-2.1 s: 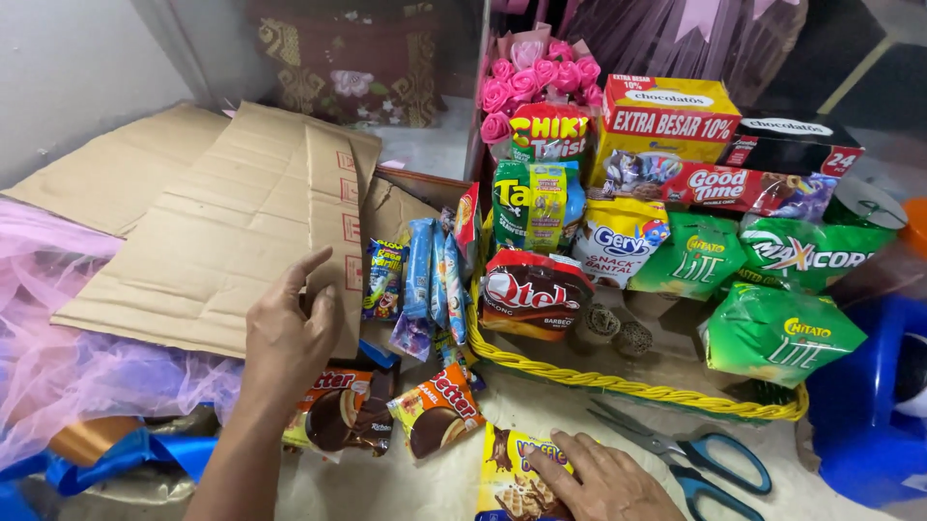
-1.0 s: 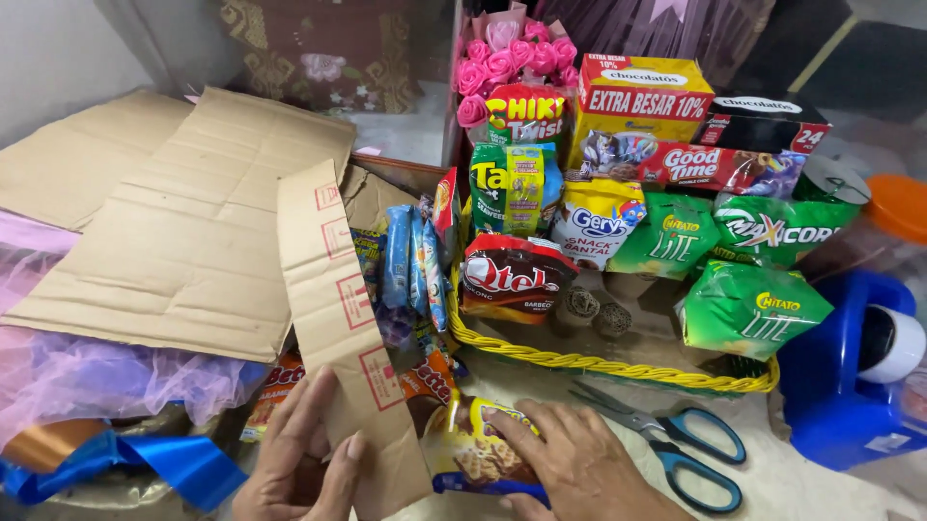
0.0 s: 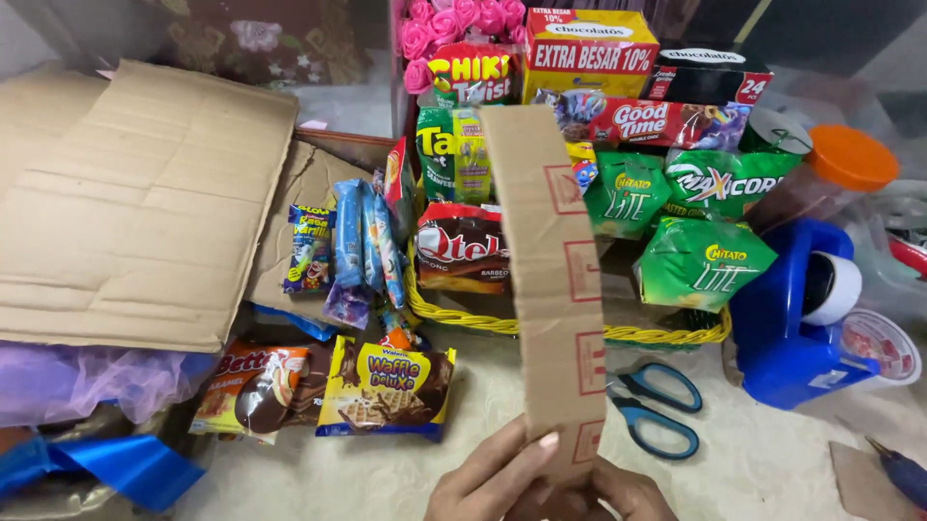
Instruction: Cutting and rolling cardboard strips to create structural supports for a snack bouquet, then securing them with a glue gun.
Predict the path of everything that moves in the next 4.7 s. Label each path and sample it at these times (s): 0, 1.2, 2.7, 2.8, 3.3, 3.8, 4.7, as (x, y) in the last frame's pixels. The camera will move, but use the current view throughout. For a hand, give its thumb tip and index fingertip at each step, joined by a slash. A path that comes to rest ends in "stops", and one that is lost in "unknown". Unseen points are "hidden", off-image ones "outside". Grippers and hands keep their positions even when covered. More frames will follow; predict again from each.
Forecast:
cardboard strip with red print: (550, 297) (603, 241) (617, 272) (612, 271) (614, 275) (619, 293) (611, 301)
blue-handled scissors: (632, 402) (606, 385) (711, 407) stops
left hand: (541, 495)/(557, 446) (546, 428)/(548, 416) (556, 448)/(562, 436) (556, 439)/(558, 435) (551, 435)/(557, 430) (558, 449)/(561, 445) (556, 452)/(557, 446)
right hand: (563, 496)/(543, 467) (605, 413)/(610, 379) (580, 434)/(584, 441) (589, 440)/(583, 438) (594, 436)/(588, 442) (596, 448)/(598, 453) (595, 444)/(595, 444)

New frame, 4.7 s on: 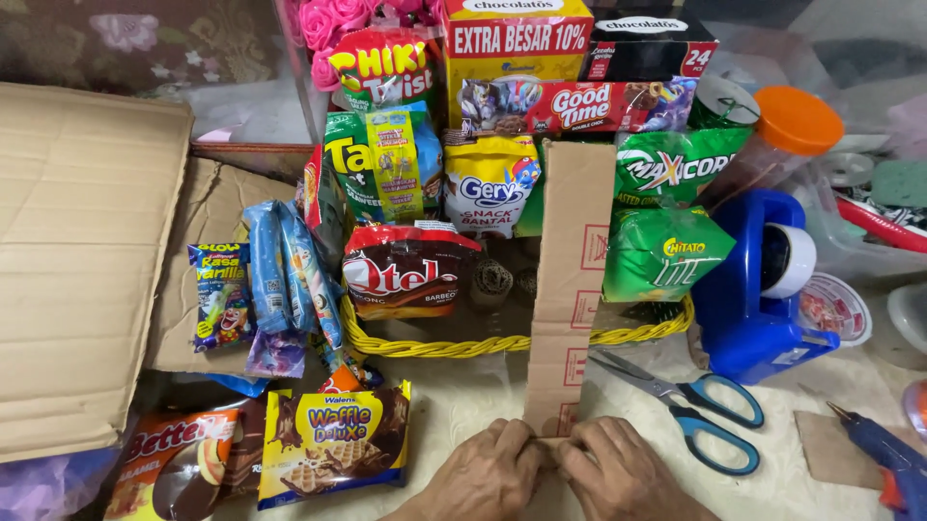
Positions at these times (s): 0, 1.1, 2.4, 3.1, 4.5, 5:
cardboard strip with red print: (569, 297) (574, 314) (546, 357) (541, 381) (540, 405) (537, 408)
left hand: (529, 463)/(529, 456) (525, 463)/(529, 470) (552, 482)/(545, 472) (547, 490)/(547, 486) (547, 481)/(524, 452) (532, 464)/(534, 435)
right hand: (567, 455)/(567, 453) (569, 462)/(574, 464) (567, 482)/(560, 465) (559, 471)/(552, 486) (567, 481)/(556, 463) (564, 448)/(545, 432)

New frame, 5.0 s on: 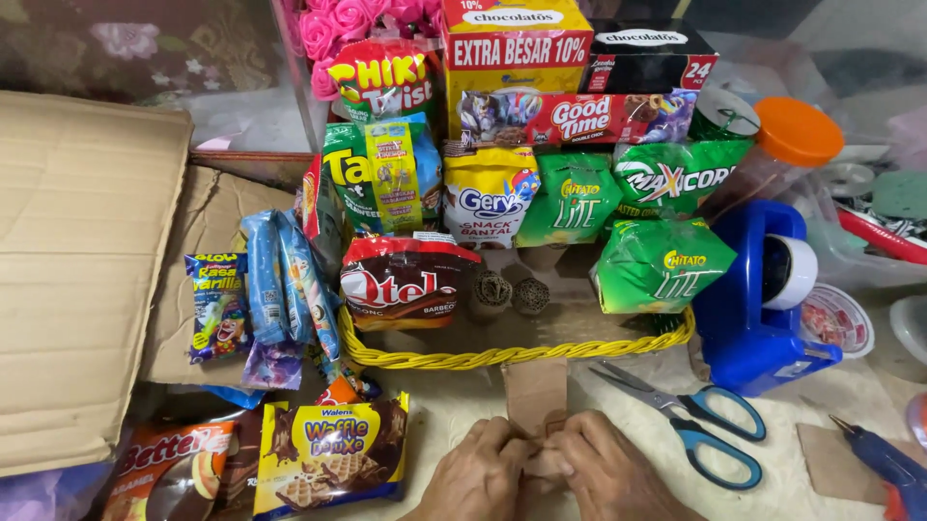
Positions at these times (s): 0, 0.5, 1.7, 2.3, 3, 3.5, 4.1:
cardboard strip with red print: (537, 420) (539, 444) (530, 432) (539, 422) (550, 461) (542, 474) (564, 483)
left hand: (533, 478)/(534, 447) (544, 497)/(540, 474) (519, 428)/(495, 422) (531, 455)/(529, 406) (543, 465)/(554, 420) (542, 469)/(547, 398) (550, 464)/(573, 462)
right hand: (565, 461)/(546, 445) (559, 496)/(555, 471) (544, 451)/(535, 403) (554, 443)/(546, 400) (540, 478)/(543, 423) (536, 491)/(540, 420) (571, 504)/(565, 465)

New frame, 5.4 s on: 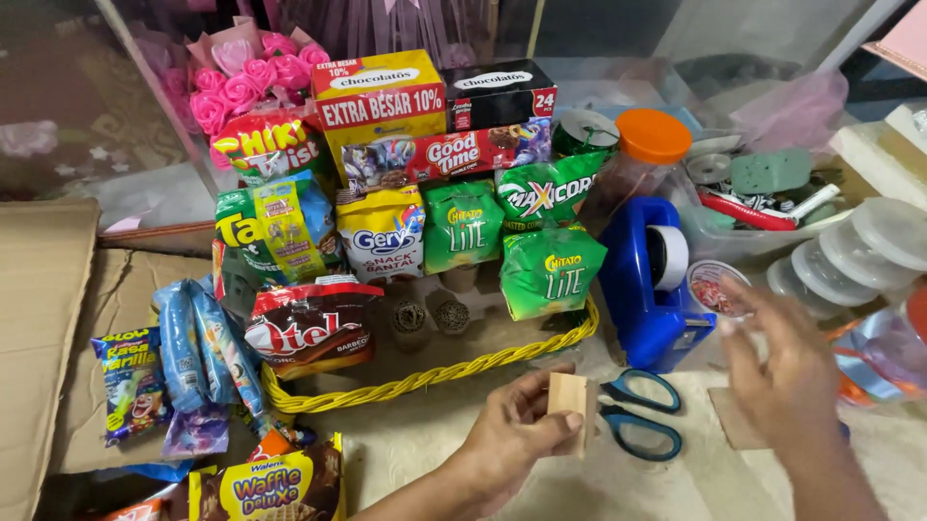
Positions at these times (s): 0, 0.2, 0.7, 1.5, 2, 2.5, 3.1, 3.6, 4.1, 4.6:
cardboard strip with red print: (569, 414) (621, 407) (670, 394) (655, 395) (651, 391) (647, 391) (648, 391) (645, 376) (658, 364) (655, 339)
left hand: (578, 414)/(573, 368) (628, 413)/(623, 364) (676, 413)/(677, 362) (662, 406)/(660, 357) (656, 403)/(658, 350) (652, 402)/(655, 350) (652, 401)/(658, 346) (647, 388)/(659, 336) (662, 386)/(675, 331) (661, 359)/(655, 299)
right hand: (718, 325)/(716, 289) (713, 283)/(694, 304) (695, 294)/(693, 299) (695, 343)/(705, 371) (701, 345)/(701, 366) (700, 344)/(703, 369) (696, 338)/(704, 369) (713, 371)/(713, 383) (688, 383)/(719, 412) (678, 358)/(695, 372)

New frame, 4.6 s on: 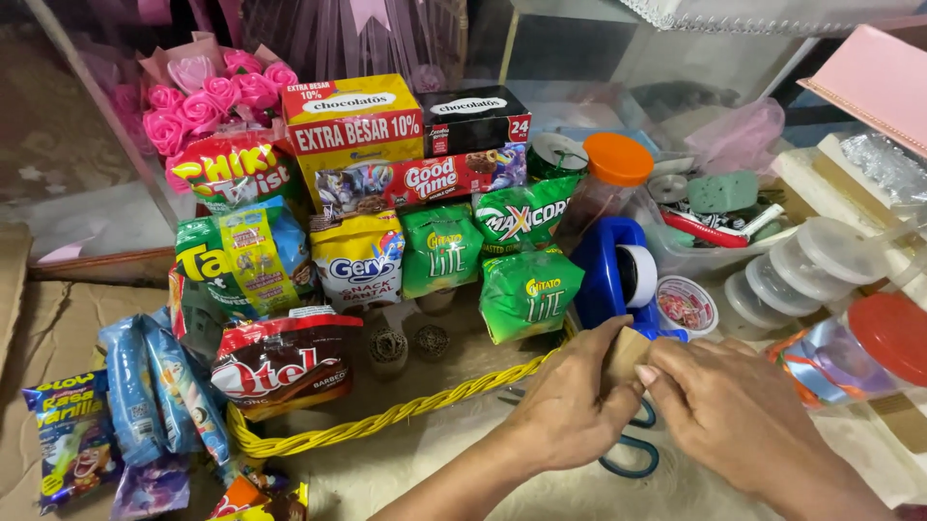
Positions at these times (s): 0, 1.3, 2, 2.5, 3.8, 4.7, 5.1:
cardboard strip with red print: (626, 357) (645, 387) (590, 335) (594, 336) (596, 332) (616, 382) (626, 397)
blue hot glue gun: (756, 419) (756, 419) (769, 424) (793, 422) (758, 422) stops
left hand: (635, 379)/(625, 318) (636, 359)/(664, 342) (575, 298)/(606, 287) (580, 301)/(614, 285) (586, 301)/(606, 281) (625, 368)/(624, 358) (632, 382)/(632, 380)
right hand: (648, 374)/(664, 387) (685, 410)/(613, 328) (764, 462)/(800, 495) (798, 471)/(818, 471) (794, 469)/(810, 431) (648, 318)/(654, 333) (672, 320)/(673, 333)

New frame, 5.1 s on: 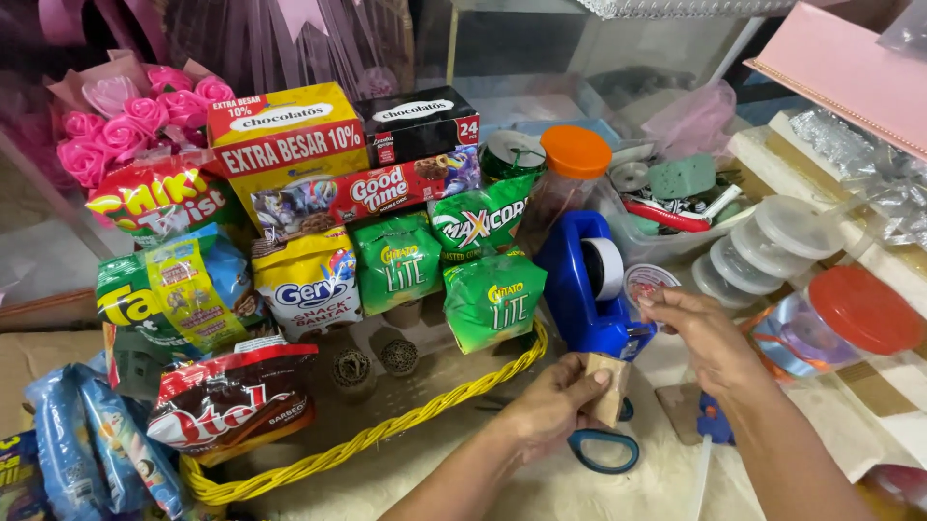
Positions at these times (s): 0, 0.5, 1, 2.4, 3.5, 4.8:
cardboard strip with red print: (603, 388) (601, 386) (597, 383) (594, 408) (547, 400) (553, 414)
left hand: (607, 372)/(607, 370) (606, 371)/(607, 367) (600, 368)/(601, 364) (593, 429)/(576, 352) (554, 434)/(532, 353) (529, 436)/(539, 359)
right hand: (642, 306)/(643, 319) (644, 339)/(653, 365) (635, 343)/(648, 367) (626, 452)/(651, 467) (568, 441)/(587, 447) (559, 465)/(542, 361)

